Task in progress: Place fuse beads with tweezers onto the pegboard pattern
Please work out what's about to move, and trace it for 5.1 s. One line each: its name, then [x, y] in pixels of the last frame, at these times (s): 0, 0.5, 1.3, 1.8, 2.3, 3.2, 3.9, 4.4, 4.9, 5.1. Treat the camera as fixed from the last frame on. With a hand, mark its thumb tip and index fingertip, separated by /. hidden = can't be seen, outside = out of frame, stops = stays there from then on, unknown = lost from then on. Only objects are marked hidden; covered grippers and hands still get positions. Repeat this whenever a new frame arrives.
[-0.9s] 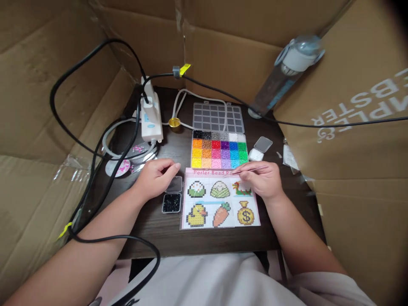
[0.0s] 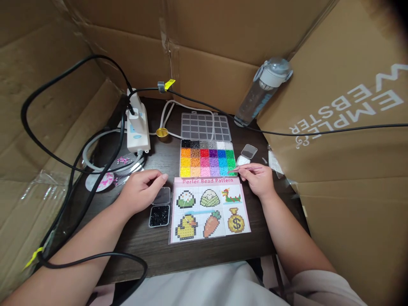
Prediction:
pink tweezers: [242, 170] [241, 170] [241, 170] [241, 171] [213, 197] [218, 192] [242, 169] [242, 169] [231, 178] [211, 198]
right hand: [238, 169]/[236, 169] [238, 169]/[236, 169] [237, 169]/[236, 170] [237, 170]/[235, 170] [202, 206]/[202, 206] [211, 196]/[210, 196] [236, 169]/[234, 169] [236, 169]/[234, 170] [225, 180]/[224, 180] [204, 204]/[203, 203]

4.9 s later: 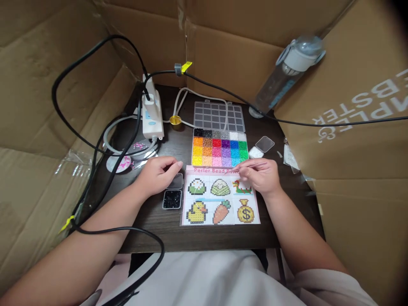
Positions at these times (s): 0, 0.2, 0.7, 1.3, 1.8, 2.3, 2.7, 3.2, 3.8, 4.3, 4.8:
pink tweezers: [243, 167] [222, 186] [220, 187] [244, 171] [253, 161] [253, 161] [253, 161] [235, 173] [220, 186] stops
right hand: [237, 169]/[235, 169] [215, 190]/[214, 190] [212, 194]/[210, 194] [237, 173]/[235, 172] [248, 159]/[247, 160] [249, 159]/[246, 160] [249, 159]/[247, 160] [232, 172]/[230, 173] [213, 192]/[212, 192] [212, 193]/[210, 193] [214, 191]/[212, 190]

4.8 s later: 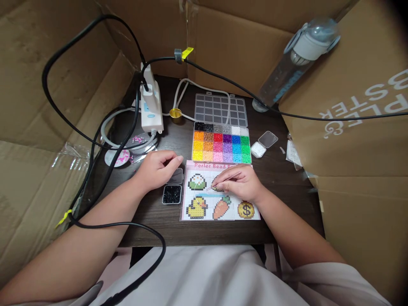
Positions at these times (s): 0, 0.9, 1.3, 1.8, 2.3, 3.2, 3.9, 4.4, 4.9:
pink tweezers: [223, 181] [254, 155] [251, 156] [252, 155] [227, 178] [221, 184] [222, 184] [223, 183] [260, 152]
right hand: [215, 186]/[213, 185] [247, 153]/[245, 155] [246, 154]/[243, 155] [248, 154]/[246, 155] [218, 185]/[217, 184] [215, 189]/[213, 190] [214, 189]/[213, 190] [215, 189]/[213, 189] [259, 151]/[258, 151]

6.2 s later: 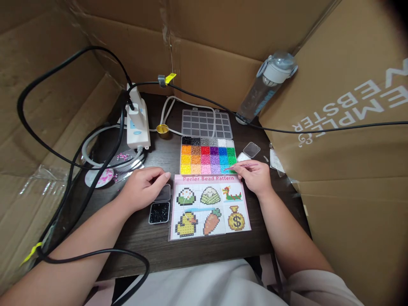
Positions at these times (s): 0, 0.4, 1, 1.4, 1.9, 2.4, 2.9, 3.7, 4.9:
pink tweezers: [240, 167] [240, 167] [215, 195] [213, 195] [213, 196] [213, 196] [214, 196] [218, 191] [238, 166]
right hand: [233, 166]/[231, 168] [235, 165]/[233, 167] [207, 202]/[206, 201] [205, 203]/[204, 202] [205, 204]/[204, 203] [205, 204]/[203, 203] [206, 203]/[204, 203] [210, 199]/[209, 198] [233, 165]/[232, 166]

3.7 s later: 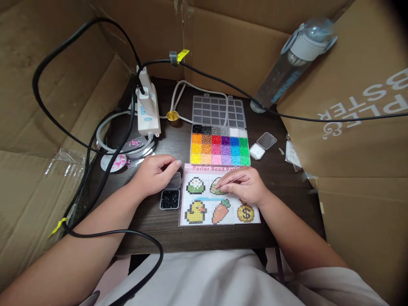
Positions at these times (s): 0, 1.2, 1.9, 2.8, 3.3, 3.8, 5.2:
pink tweezers: [229, 181] [251, 157] [252, 162] [226, 186] [227, 185] [256, 155] [254, 159]
right hand: [220, 189]/[219, 188] [245, 155]/[243, 156] [243, 161]/[241, 162] [216, 194]/[214, 193] [218, 191]/[216, 191] [251, 153]/[249, 154] [247, 156]/[244, 157]

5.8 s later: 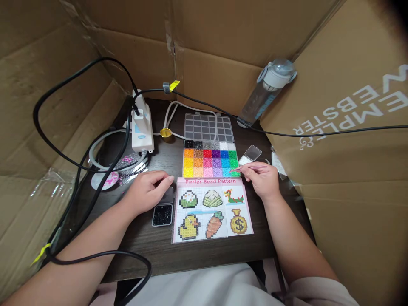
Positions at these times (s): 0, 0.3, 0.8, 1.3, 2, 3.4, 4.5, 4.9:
pink tweezers: [244, 170] [243, 170] [242, 169] [244, 170] [244, 170] [244, 167] [224, 196] [225, 195]
right hand: [240, 168]/[239, 168] [239, 168]/[237, 168] [237, 167]/[234, 169] [239, 167]/[237, 168] [238, 168]/[236, 170] [239, 165]/[236, 167] [212, 203]/[211, 204] [215, 204]/[214, 202]

